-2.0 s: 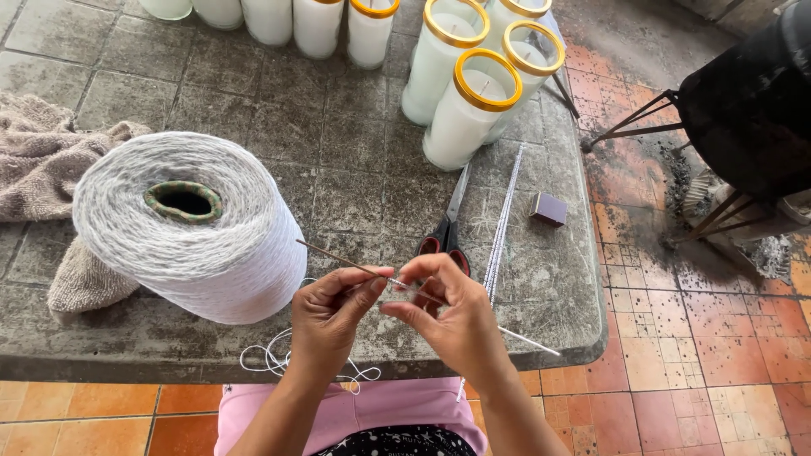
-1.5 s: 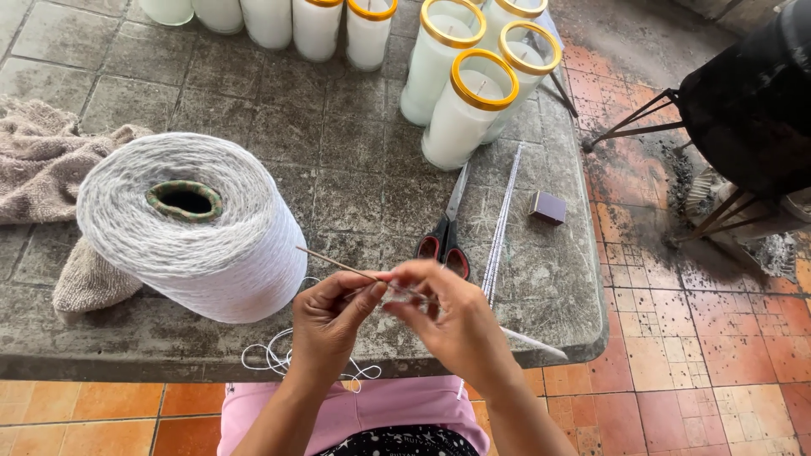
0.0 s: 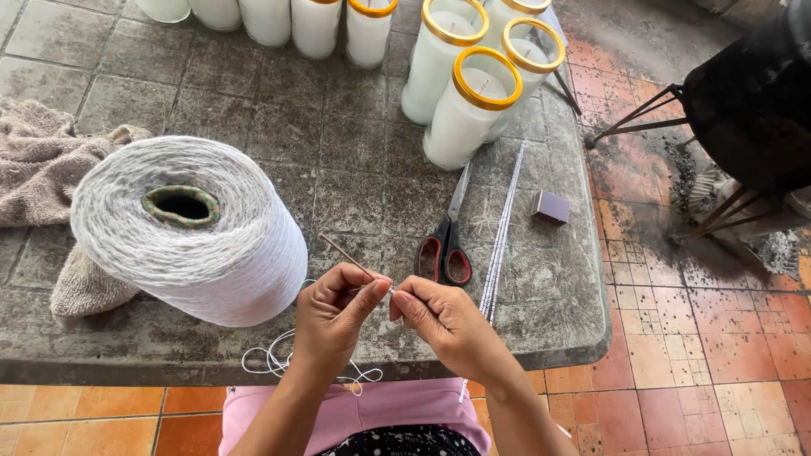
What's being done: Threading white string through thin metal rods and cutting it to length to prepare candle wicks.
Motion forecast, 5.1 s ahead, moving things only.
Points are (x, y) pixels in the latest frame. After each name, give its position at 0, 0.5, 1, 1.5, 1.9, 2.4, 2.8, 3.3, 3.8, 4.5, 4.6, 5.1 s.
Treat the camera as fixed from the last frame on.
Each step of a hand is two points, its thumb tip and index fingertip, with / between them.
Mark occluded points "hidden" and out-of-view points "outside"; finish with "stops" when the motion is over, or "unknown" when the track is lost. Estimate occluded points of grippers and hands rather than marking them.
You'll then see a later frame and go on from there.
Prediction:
thin metal rod wrapped in white string: (437, 327) (439, 329) (444, 331) (454, 330) (446, 330) (450, 319) (457, 321) (464, 305) (450, 302) (458, 301) (462, 303) (468, 303)
left hand: (384, 287)/(378, 289) (386, 289)/(372, 296) (388, 297)/(372, 296) (388, 301)/(365, 301) (380, 297)/(376, 296) (379, 291)/(383, 282) (384, 294)/(385, 290) (382, 294)/(378, 293) (376, 292)/(376, 292) (367, 284)/(365, 282) (371, 285)/(368, 286) (377, 291)/(376, 292)
right hand: (395, 299)/(400, 324) (393, 301)/(395, 328) (400, 304)/(402, 331) (399, 304)/(405, 333) (397, 307)/(398, 329) (406, 297)/(400, 316) (401, 301)/(406, 314) (396, 300)/(406, 300) (392, 297)/(403, 297) (391, 295)/(405, 285) (389, 289)/(397, 287) (396, 292)/(388, 286)

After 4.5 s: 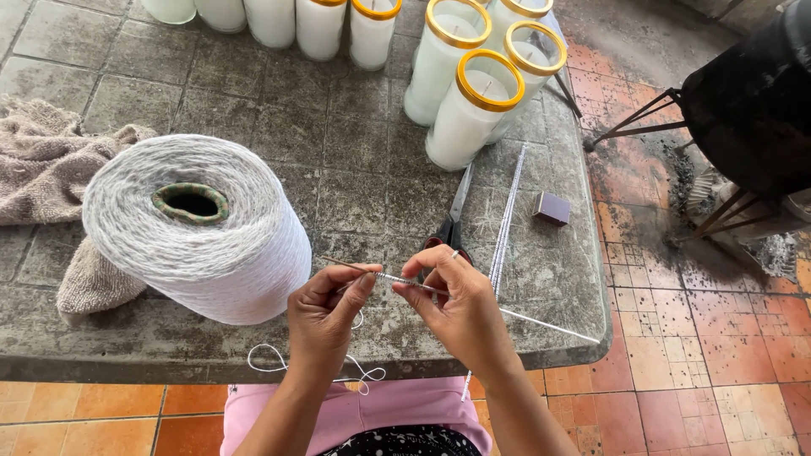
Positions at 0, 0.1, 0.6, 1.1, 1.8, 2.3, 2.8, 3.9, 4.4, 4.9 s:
thin metal rod wrapped in white string: (461, 298) (465, 299) (471, 300) (546, 278) (524, 286) (532, 289) (518, 285) (526, 278) (571, 281) (554, 276)
loose length of white string: (285, 364) (287, 363) (286, 363) (330, 345) (364, 376) (372, 357) (354, 358) (319, 301) (357, 376) (433, 306)
left hand: (371, 281)/(369, 279) (375, 282)/(372, 283) (381, 288)/(380, 289) (398, 264)/(390, 266) (410, 324)/(413, 336) (401, 308)/(408, 329) (388, 304)/(390, 321) (410, 318)/(420, 245) (410, 284)/(413, 303) (422, 315)/(431, 332)
right hand: (395, 291)/(409, 282) (393, 286)/(401, 284) (400, 288)/(393, 283) (417, 295)/(409, 302) (425, 297)/(422, 301) (424, 305)/(413, 317) (412, 309)/(407, 318) (414, 287)/(423, 292) (429, 303)/(426, 297) (438, 292)/(431, 303)

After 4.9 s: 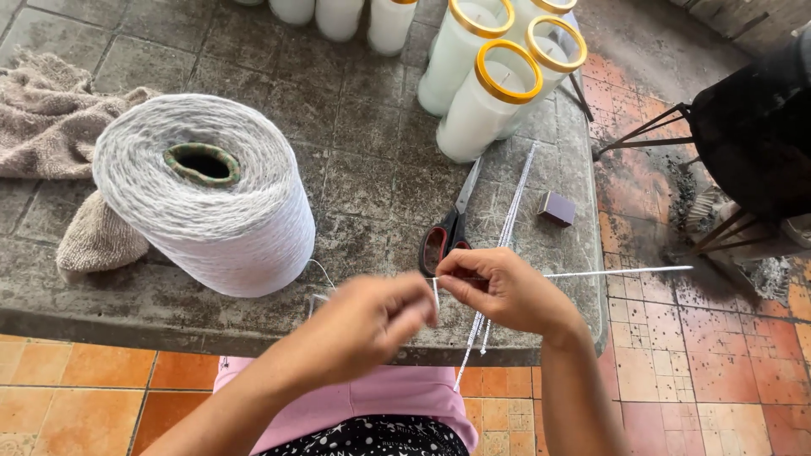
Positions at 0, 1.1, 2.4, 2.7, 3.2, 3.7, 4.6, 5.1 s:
thin metal rod wrapped in white string: (560, 275) (544, 277) (535, 277) (538, 279) (528, 281) (541, 282) (534, 289) (544, 290)
loose length of white string: (436, 296) (422, 282) (417, 291) (420, 299) (413, 301) (414, 291) (415, 286) (416, 295)
left hand: (425, 305)/(432, 322) (411, 276)/(412, 275) (411, 280)/(402, 302) (412, 309)/(410, 323) (404, 303)/(400, 310) (404, 276)/(405, 293) (404, 290)/(408, 305) (413, 284)/(413, 287)
right hand: (442, 283)/(435, 293) (432, 301)/(439, 308) (431, 299)/(422, 305) (432, 290)/(425, 297) (422, 307)/(423, 311) (430, 294)/(420, 300) (432, 287)/(422, 299) (413, 306)/(442, 315)

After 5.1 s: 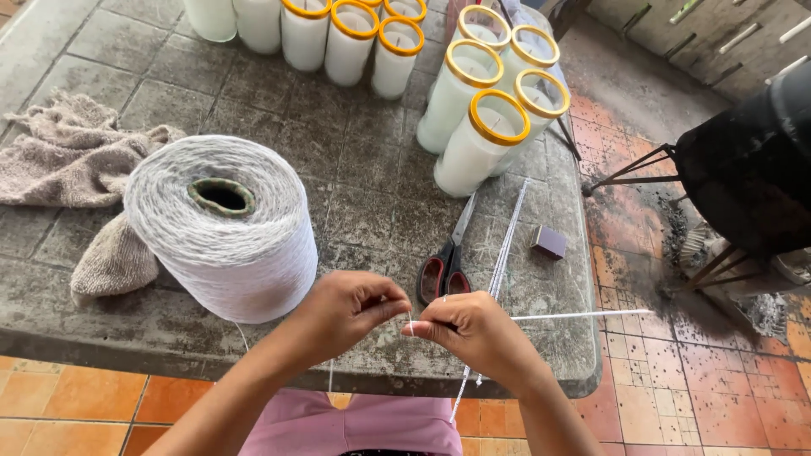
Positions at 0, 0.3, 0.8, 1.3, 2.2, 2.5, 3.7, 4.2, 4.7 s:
thin metal rod wrapped in white string: (530, 318) (547, 325) (535, 315) (568, 307) (558, 316) (538, 318) (553, 344) (494, 343) (468, 334)
loose length of white string: (409, 322) (414, 313) (418, 306) (419, 301) (423, 313) (439, 311) (417, 294) (418, 310) (409, 294)
left hand: (407, 311)/(407, 314) (409, 316)/(405, 315) (396, 322)/(400, 318) (410, 297)/(407, 298) (410, 332)/(401, 339) (434, 345)/(437, 351) (407, 300)/(411, 301) (405, 329)/(414, 334) (413, 320)/(421, 337)
right hand: (407, 332)/(434, 342) (413, 319)/(420, 325) (445, 310)/(444, 298) (425, 324)/(425, 320) (436, 303)/(433, 311) (431, 284)/(435, 300) (426, 304)/(424, 295) (436, 301)/(418, 292) (411, 296)/(402, 292)

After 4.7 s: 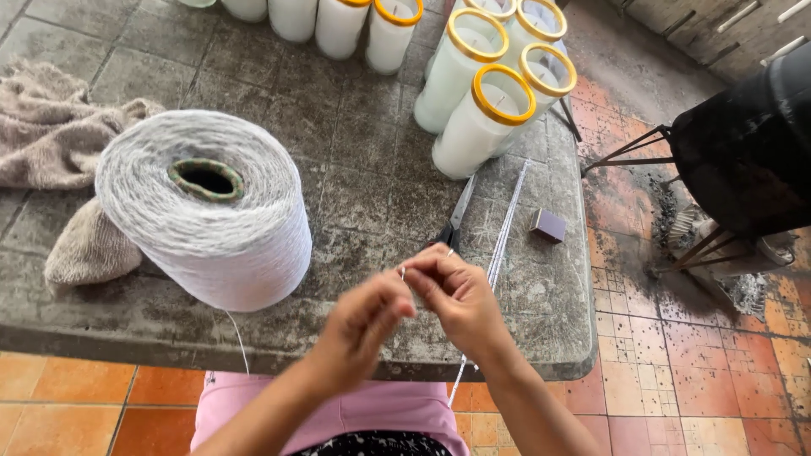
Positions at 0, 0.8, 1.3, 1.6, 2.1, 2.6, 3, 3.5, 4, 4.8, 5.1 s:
thin metal rod wrapped in white string: (463, 314) (534, 367) (529, 390) (515, 372) (530, 313) (538, 311) (515, 302) (505, 295) (553, 343) (599, 341) (581, 333)
black and red scissors: (452, 228) (452, 228) (438, 240) (427, 258) (476, 375) (502, 351) (473, 324) (426, 284) (425, 289) (419, 303) (385, 264)
loose length of white string: (402, 274) (437, 253) (437, 341) (440, 334) (464, 341) (491, 318) hidden hidden hidden (412, 337) (412, 337)
left hand: (406, 300)/(414, 317) (390, 237)/(393, 261) (425, 274)/(423, 237) (398, 310)/(393, 240) (488, 455)/(489, 415) (507, 415)/(509, 390) (475, 365)/(482, 346) (444, 324)/(446, 314) (391, 332)/(397, 264) (405, 331)/(409, 315) (397, 307)/(369, 272)
right hand: (404, 275)/(395, 272) (510, 264)/(497, 260) (502, 291)/(494, 288) (510, 281)/(511, 280) (524, 280)/(527, 279) (526, 289)/(525, 290) (503, 284)/(499, 282) (497, 275)/(491, 276) (473, 287)/(475, 289) (473, 280)/(473, 280) (467, 293)/(461, 280)

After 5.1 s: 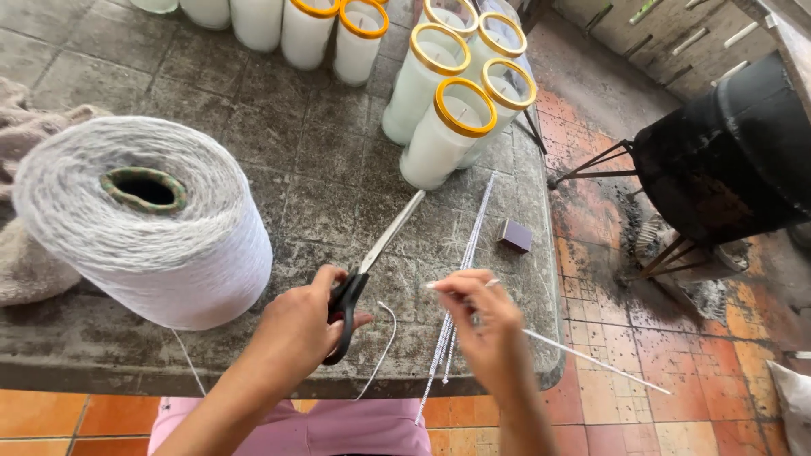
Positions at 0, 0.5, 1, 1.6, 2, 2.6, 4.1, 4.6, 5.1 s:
thin metal rod wrapped in white string: (551, 342) (560, 343) (443, 299) (444, 275) (460, 270) hidden hidden hidden hidden
black and red scissors: (360, 276) (378, 269) (369, 271) (369, 271) (369, 271) (373, 267) (338, 213) stops
loose length of white string: (387, 345) (387, 345) (387, 345) (387, 345) (387, 345) (387, 347) (387, 296) (255, 288) (296, 147)
bunch of white wrapped wick rods: (465, 265) (465, 265) (465, 265) (450, 284) (451, 277) (438, 276) stops
left hand: (372, 319)/(343, 285) (386, 291)/(387, 278) (449, 315)/(451, 278) (429, 316)/(427, 277) (426, 297)/(431, 262) (371, 319)/(365, 263) (181, 395)/(191, 417) (190, 337)/(185, 354) (112, 21)/(128, 44)
right hand: (442, 304)/(435, 291) (619, 212)/(638, 197) (505, 252)/(508, 232) (437, 308)/(455, 273) (442, 317)/(452, 278) (387, 324)/(395, 308) (607, 210)/(578, 242) (365, 259)/(366, 289) (397, 226)/(391, 231)

